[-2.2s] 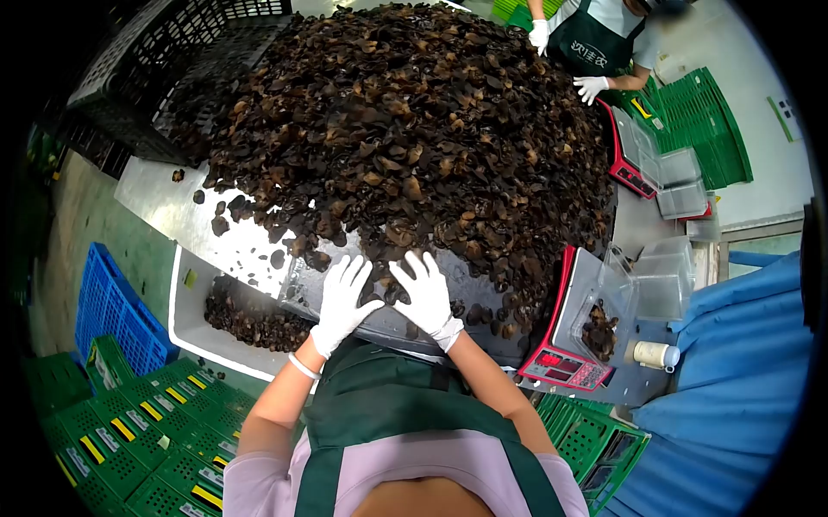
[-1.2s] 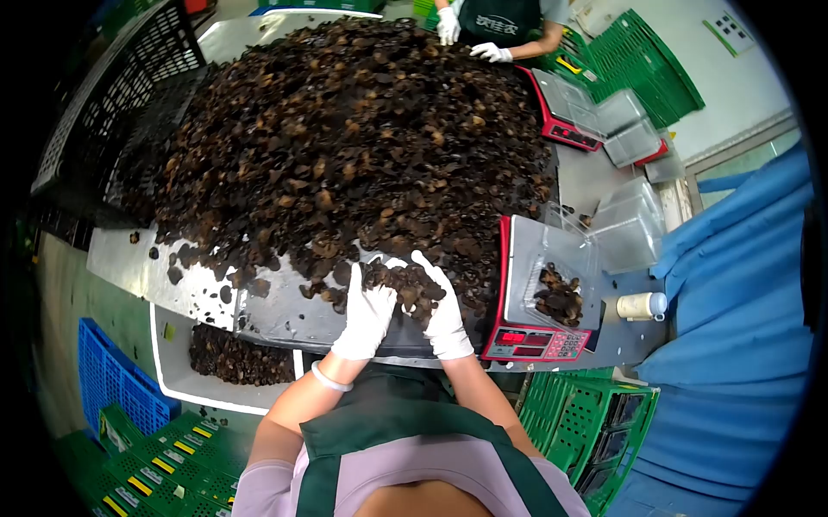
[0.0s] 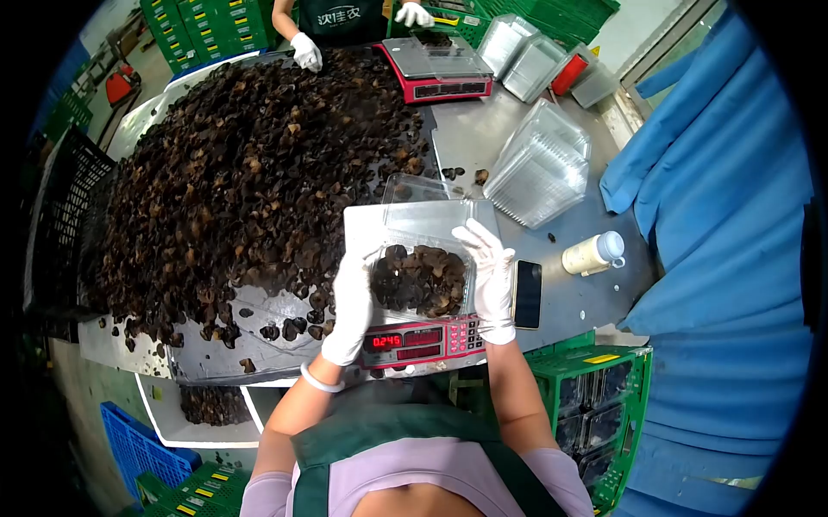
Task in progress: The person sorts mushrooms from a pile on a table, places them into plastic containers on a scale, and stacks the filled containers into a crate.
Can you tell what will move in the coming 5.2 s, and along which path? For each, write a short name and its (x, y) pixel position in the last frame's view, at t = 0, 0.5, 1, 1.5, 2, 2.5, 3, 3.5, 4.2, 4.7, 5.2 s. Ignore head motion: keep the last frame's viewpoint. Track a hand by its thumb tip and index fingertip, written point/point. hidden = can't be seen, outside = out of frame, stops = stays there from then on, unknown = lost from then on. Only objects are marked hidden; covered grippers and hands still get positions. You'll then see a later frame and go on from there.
clear plastic clamshell container: (419, 269) (419, 269) (419, 269) (419, 269) (419, 269) (420, 270) (417, 271) (632, 446) hidden hidden hidden
clear plastic clamshell container: hidden hidden hidden hidden hidden hidden hidden hidden hidden (533, 165) (425, 268)
handful of dark mushrooms: (417, 275) (417, 275) (417, 275) (417, 275) (417, 275) (417, 275) (423, 270) (633, 447) hidden hidden hidden
left hand: (359, 261)/(372, 245) (274, 351)/(274, 344) (334, 338)/(335, 323) (341, 297)/(340, 281) (319, 278)/(322, 266) (353, 298)/(358, 281) (372, 303)/(375, 295) (485, 352)/(494, 323) (431, 373)/(441, 358) (278, 397)/(279, 385) (202, 369)/(197, 358)
right hand: (515, 250)/(471, 224) (411, 375)/(397, 368) (381, 386)/(367, 370) (400, 348)/(398, 334) (521, 277)/(521, 266) (496, 239)/(492, 221) (462, 311)/(458, 313) (646, 467)/(647, 469) (606, 265)/(620, 246) (550, 165)/(563, 167) (424, 316)/(428, 306)

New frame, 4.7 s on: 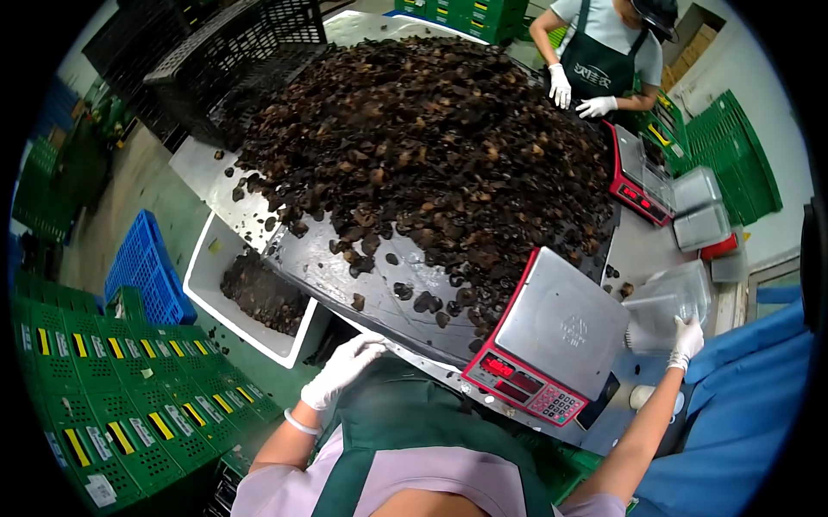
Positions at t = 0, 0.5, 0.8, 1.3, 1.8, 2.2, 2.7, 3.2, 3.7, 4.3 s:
clear plastic clamshell container: (668, 308) (573, 333) (564, 334) stops
left hand: (380, 350)/(384, 340) (313, 272)/(314, 260) (323, 235)/(320, 212) (338, 287)/(348, 273) (318, 240)/(322, 229) (349, 149)/(340, 123) (367, 186)/(366, 164) (346, 273)/(348, 245) (340, 306)/(350, 288) (355, 314)/(362, 264)
right hand: (681, 317)/(686, 324) (553, 369)/(563, 364) (504, 319)/(512, 308) (444, 249)/(453, 239) (275, 208)/(277, 184) (379, 163)/(384, 114) (389, 187)/(386, 157) (414, 265)/(420, 247) (388, 317)/(390, 289) (395, 316)/(406, 295)

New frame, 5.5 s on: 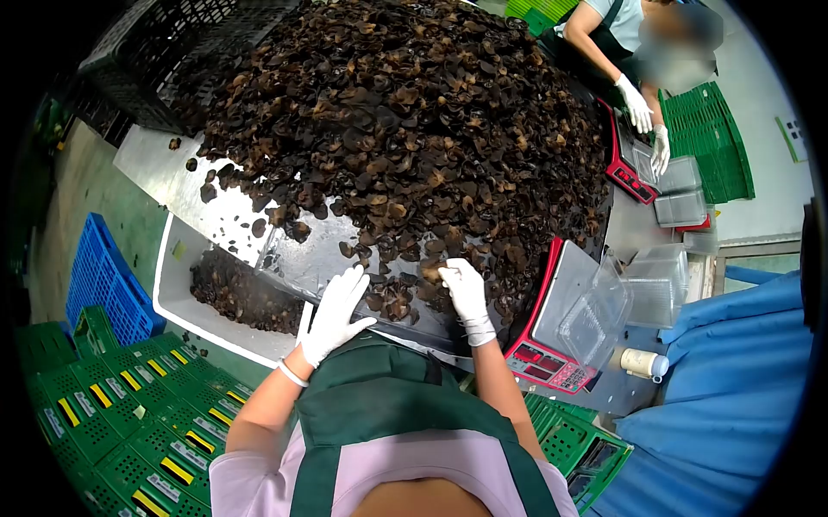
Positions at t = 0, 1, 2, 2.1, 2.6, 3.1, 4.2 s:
handful of dark mushrooms: (399, 295) (399, 295) (406, 289) (409, 283) (492, 289) (626, 330) (585, 333)
left hand: (372, 323)/(367, 277) (396, 323)/(400, 270) (381, 294)/(385, 277) (380, 280)/(381, 266) (442, 254)/(466, 256) (606, 295)/(607, 289) (472, 286)/(474, 277)
right hand: (443, 271)/(444, 264) (422, 315)/(442, 273) (421, 282)/(418, 270) (439, 273)/(429, 264) (535, 292)/(519, 275) (639, 336)/(640, 327) (590, 361)/(611, 361)

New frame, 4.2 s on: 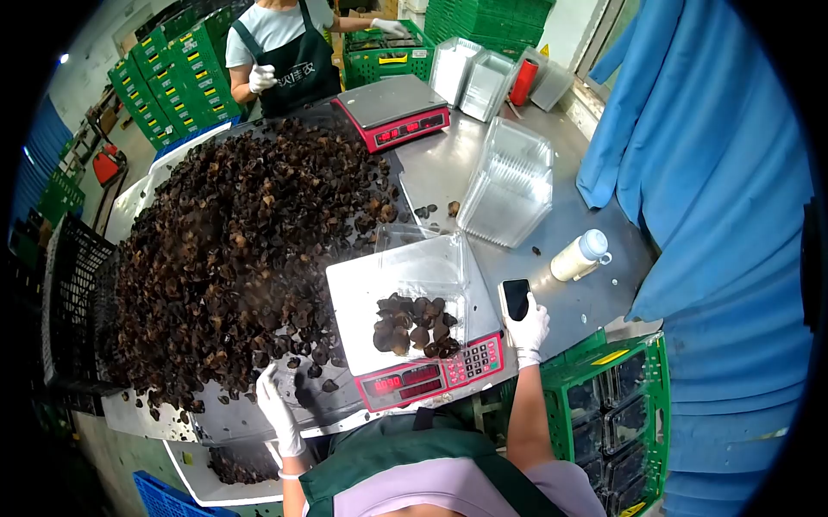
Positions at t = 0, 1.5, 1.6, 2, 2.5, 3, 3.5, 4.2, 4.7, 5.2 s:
left hand: (266, 377)/(273, 367) (313, 400)/(297, 385) (313, 399)/(296, 385) (306, 404)/(287, 389) (278, 412)/(270, 403) (233, 433)/(233, 425) (191, 409)/(194, 404) (228, 417)/(223, 408) (240, 417)/(231, 404) (259, 420)/(245, 402)
right hand: (506, 317)/(532, 294) (502, 325)/(532, 297) (502, 324)/(532, 298) (513, 321)/(530, 296) (306, 398)/(303, 388) (282, 389)/(277, 382) (221, 416)/(212, 400) (266, 398)/(248, 384) (276, 397)/(261, 391) (276, 396)/(262, 379)

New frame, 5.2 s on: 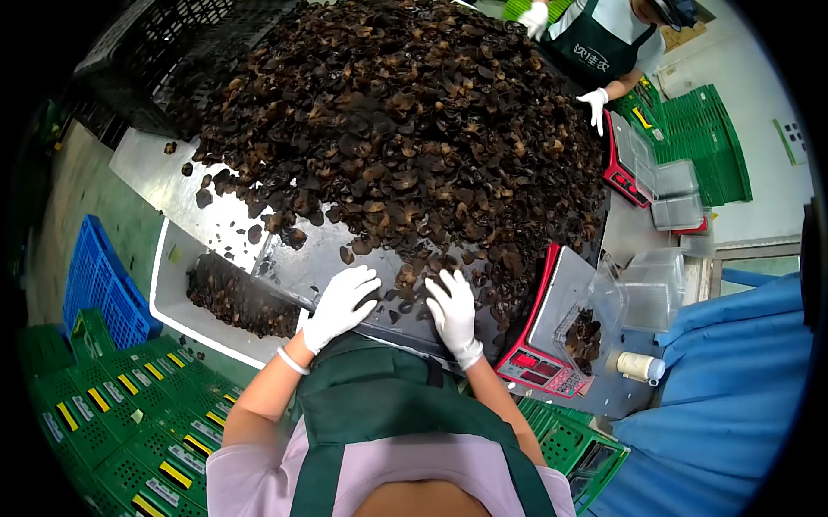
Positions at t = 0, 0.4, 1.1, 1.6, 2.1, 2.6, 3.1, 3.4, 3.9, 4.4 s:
handful of dark mushrooms: (402, 287) (393, 296) (394, 292) (470, 297) (579, 330) (591, 330) stops
left hand: (374, 308)/(379, 281) (375, 313)/(379, 287) (372, 298)/(374, 276) (430, 262)/(455, 255) (565, 291)/(582, 286) (593, 312)/(596, 305) (540, 293)/(535, 282) (338, 288)/(342, 277) (428, 359)/(427, 348) (513, 319)/(518, 311)
right hand: (426, 303)/(430, 279) (389, 317)/(391, 279) (414, 293)/(415, 277) (521, 301)/(504, 282) (621, 345)/(610, 325) (613, 341)/(617, 326) (625, 368)/(623, 358) (517, 392)/(515, 370) (460, 368)/(463, 362) (605, 348)/(611, 340)

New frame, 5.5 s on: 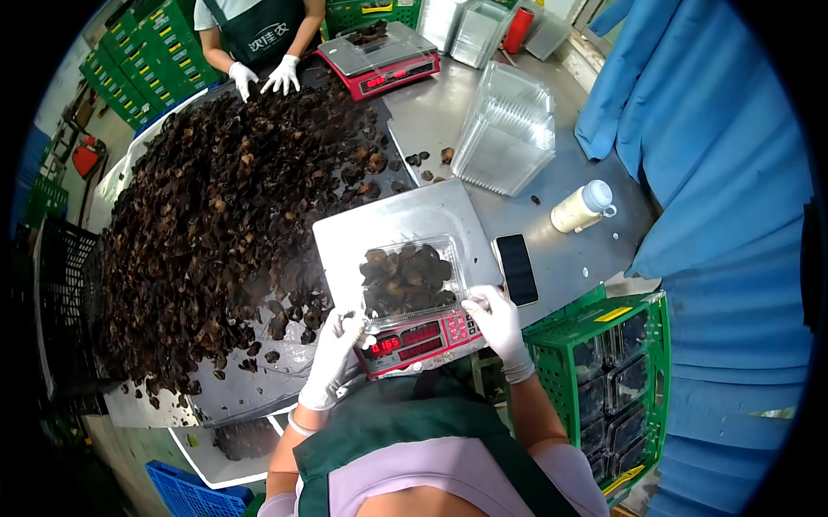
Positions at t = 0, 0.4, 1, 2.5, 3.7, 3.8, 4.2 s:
clear plastic clamshell container: (409, 278) (402, 288) (444, 365) hidden hidden hidden hidden
handful of dark mushrooms: (406, 283) (401, 292) (444, 362) hidden hidden hidden hidden
handful of dark mushrooms: (405, 274) (399, 283) (446, 356) hidden hidden hidden hidden
left hand: (358, 322)/(358, 308) (367, 336)/(364, 326) (395, 322)/(404, 310) (376, 391)/(370, 364) (256, 360)/(247, 353) (250, 364)/(241, 357) (231, 378)/(219, 369)
right hand: (467, 299)/(471, 285) (456, 306)/(451, 312) (499, 346)/(511, 317) (524, 150)/(534, 129) (281, 358)/(270, 335) (265, 350)/(255, 326) (249, 344)/(244, 332)

